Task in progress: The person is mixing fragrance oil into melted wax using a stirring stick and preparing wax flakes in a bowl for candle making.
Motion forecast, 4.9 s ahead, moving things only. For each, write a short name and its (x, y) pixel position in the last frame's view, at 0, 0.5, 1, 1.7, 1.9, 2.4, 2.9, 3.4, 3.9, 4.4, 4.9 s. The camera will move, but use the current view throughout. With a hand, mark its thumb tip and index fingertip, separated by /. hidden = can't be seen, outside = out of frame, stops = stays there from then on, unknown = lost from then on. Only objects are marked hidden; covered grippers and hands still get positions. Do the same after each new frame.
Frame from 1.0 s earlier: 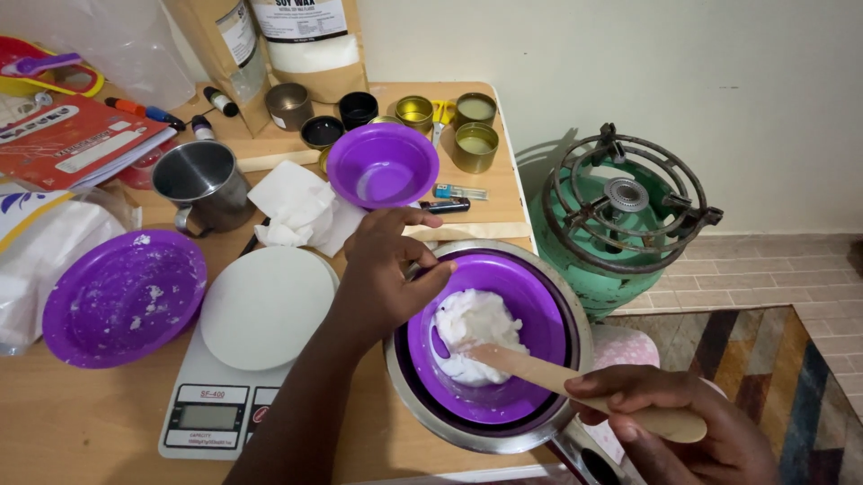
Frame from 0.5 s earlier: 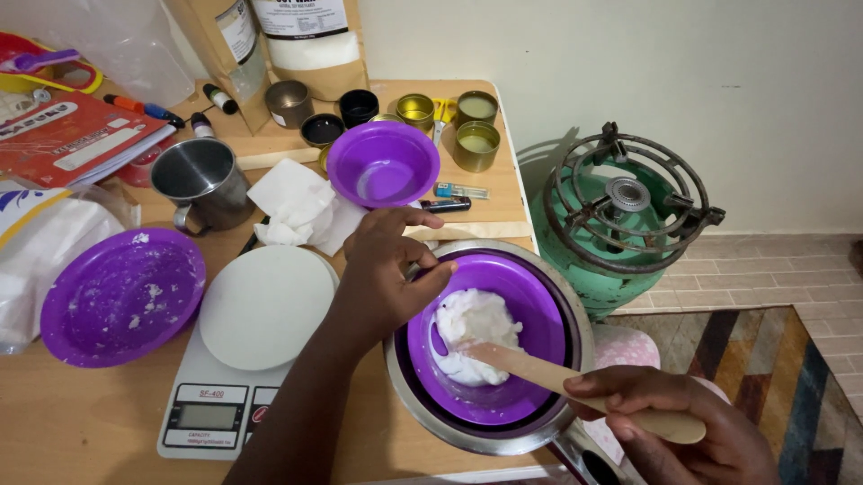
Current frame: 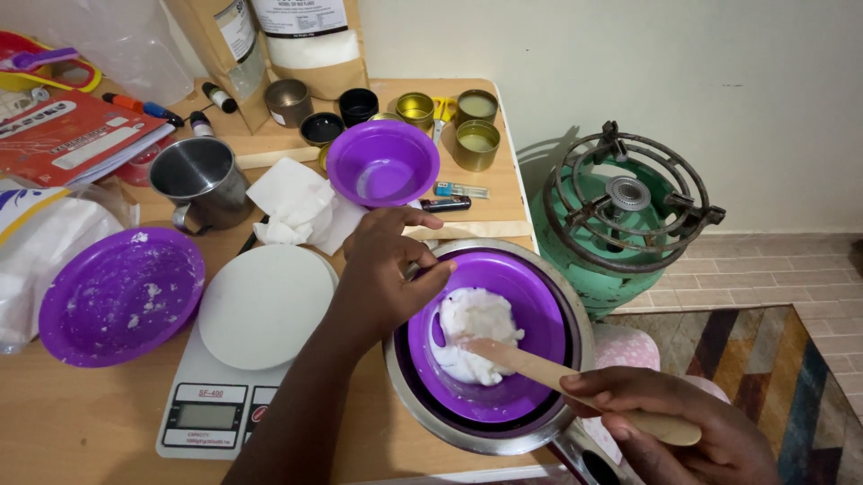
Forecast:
wooden stirring stick: (580, 387) (631, 383) (618, 404) (598, 400) (593, 383) (650, 402) (611, 398) (586, 380) (596, 348) (600, 402) (567, 384)
left hand: (452, 269)/(432, 286) (452, 269)/(431, 284) (450, 265)/(432, 282) (450, 264)/(430, 282) (451, 266)/(432, 286) (450, 265)/(433, 252) (450, 265)/(431, 283) (452, 264)/(433, 283) stops
right hand: (615, 422)/(597, 401) (678, 415)/(658, 392) (657, 433)/(637, 409) (628, 425)/(614, 411) (620, 426)/(604, 408) (694, 424)/(682, 411) (649, 418)/(646, 405) (628, 404)/(622, 390) (622, 385)/(618, 373) (640, 419)/(627, 405) (616, 413)/(586, 411)

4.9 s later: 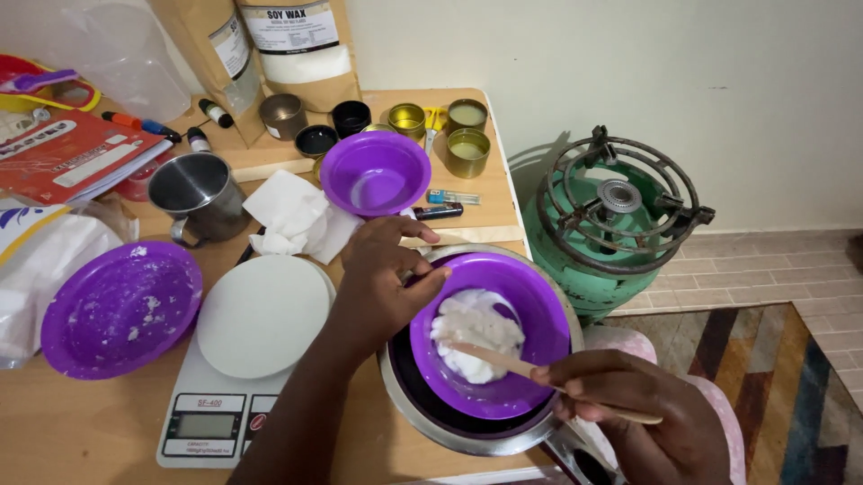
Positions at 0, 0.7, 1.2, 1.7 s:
wooden stirring stick: (550, 380) (561, 345) (593, 352) (612, 328)
right hand: (598, 406)/(568, 406) (603, 377)/(575, 361) (629, 382)/(603, 372) (647, 350)/(636, 334)

